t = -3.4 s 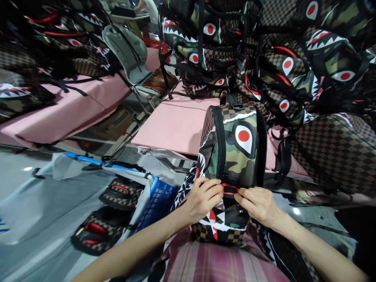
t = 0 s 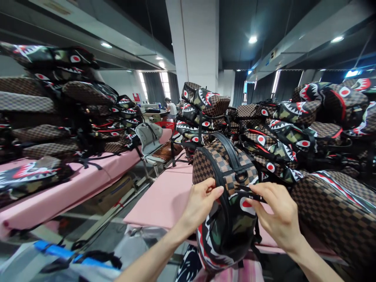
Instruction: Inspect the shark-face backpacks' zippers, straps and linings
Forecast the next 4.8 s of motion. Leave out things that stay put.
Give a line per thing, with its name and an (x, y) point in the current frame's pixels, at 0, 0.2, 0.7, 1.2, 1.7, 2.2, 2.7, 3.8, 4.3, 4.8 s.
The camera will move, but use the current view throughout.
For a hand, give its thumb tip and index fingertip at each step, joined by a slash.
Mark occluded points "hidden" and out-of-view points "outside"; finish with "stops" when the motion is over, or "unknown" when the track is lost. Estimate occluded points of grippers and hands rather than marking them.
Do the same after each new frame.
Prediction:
black thread snips: (248, 192) (239, 190) (237, 191) (236, 193) (241, 193) (244, 196) (253, 198) (247, 232) (258, 217) (254, 235)
left hand: (223, 188)/(214, 197) (223, 189)/(213, 199) (223, 191)/(215, 200) (223, 193)/(214, 201) (228, 195)/(219, 205) (228, 196)/(220, 206) (227, 197)/(219, 206) (223, 196)/(217, 207) (215, 159)/(217, 158) (212, 140)/(220, 139)
right hand: (251, 197)/(248, 190) (247, 191)/(243, 189) (244, 194)/(240, 189) (246, 195)/(240, 190) (248, 190)/(244, 191) (250, 194)/(248, 197) (254, 198)/(252, 195) (244, 215)/(243, 217) (254, 204)/(243, 194) (257, 219)/(242, 206)

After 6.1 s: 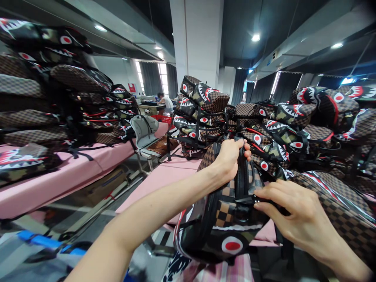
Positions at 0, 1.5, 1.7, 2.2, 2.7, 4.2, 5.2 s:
camo and checkered shark-face backpack: (223, 205) (199, 198) (198, 197) (211, 200) (215, 203) (217, 202) (219, 207)
black thread snips: (251, 200) (287, 172) (270, 168) (249, 189) (246, 193) (241, 190) (240, 173)
left hand: (245, 141)/(248, 141) (221, 127)/(216, 143) (208, 127)/(193, 139) (213, 136)/(202, 149) (209, 144)/(197, 158) (210, 145)/(195, 158) (207, 158)/(192, 175)
right hand: (258, 201)/(256, 198) (282, 177)/(281, 167) (260, 176)/(259, 167) (240, 187)/(240, 181) (239, 195)/(242, 182) (242, 193)/(241, 190) (241, 177)/(240, 173)

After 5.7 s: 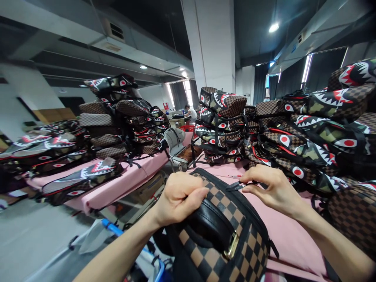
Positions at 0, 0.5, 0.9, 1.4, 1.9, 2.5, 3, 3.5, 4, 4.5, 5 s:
camo and checkered shark-face backpack: (219, 231) (224, 239) (233, 245) (237, 249) (237, 248) (237, 247) (238, 236) (234, 239) (226, 246) (185, 270) (213, 214)
black thread snips: (240, 186) (241, 184) (257, 170) (263, 209) (262, 216) (264, 215) (281, 214) (295, 189) (279, 248) (255, 210) (239, 183)
left hand: (205, 190)/(194, 208) (206, 192)/(197, 211) (206, 192)/(200, 211) (209, 188)/(200, 205) (211, 188)/(199, 205) (214, 186)/(204, 205) (224, 174)/(212, 192) (223, 177)/(209, 196) (214, 193)/(206, 211) (133, 247)/(159, 227) (200, 150)/(200, 158)
right hand: (243, 187)/(242, 185) (242, 187)/(241, 184) (252, 179)/(250, 174) (270, 212)/(268, 206) (274, 217)/(271, 214) (271, 217)/(268, 212) (265, 214)/(259, 199) (275, 190)/(275, 207) (264, 232)/(258, 216) unknown

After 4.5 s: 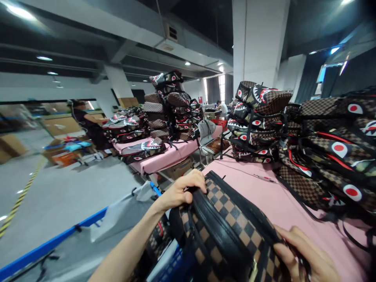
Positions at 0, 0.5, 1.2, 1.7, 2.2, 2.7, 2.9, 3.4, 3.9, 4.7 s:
camo and checkered shark-face backpack: (229, 231) (250, 199) (263, 201) (259, 201) (247, 208) (246, 209) (253, 211) (251, 203) stops
black thread snips: (298, 209) (281, 179) (328, 180) (299, 169) (304, 165) (253, 151) (255, 150) (260, 146) (262, 149) (264, 155)
left hand: (197, 199)/(206, 194) (245, 140)/(241, 148) (270, 161)/(269, 151) (280, 205)/(278, 182) (278, 216)/(262, 169) (278, 238)/(263, 193) (234, 172)/(238, 172) (243, 155)/(235, 162) (245, 151)/(235, 160) (255, 227)/(250, 221)

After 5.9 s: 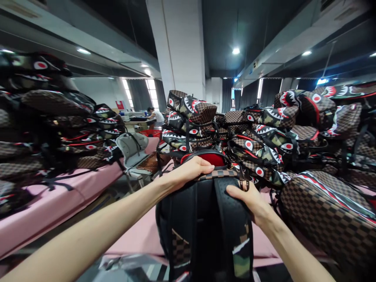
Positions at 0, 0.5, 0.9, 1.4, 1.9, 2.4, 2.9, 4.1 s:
camo and checkered shark-face backpack: (206, 218) (208, 215) (204, 215) (200, 225) (212, 261) (214, 261) (206, 261) (198, 258)
black thread snips: (243, 183) (246, 188) (244, 191) (254, 201) (242, 219) (235, 229) (206, 227) (192, 227)
left hand: (219, 169)/(208, 177) (172, 177)/(176, 180) (198, 202)/(207, 197) (187, 229)/(207, 209) (202, 199)/(211, 205) (197, 238)/(203, 243) (188, 247)/(192, 250) (178, 245)/(186, 246)
right hand: (226, 192)/(225, 193) (225, 190)/(227, 193) (227, 192)/(228, 192) (234, 205)/(235, 199) unknown

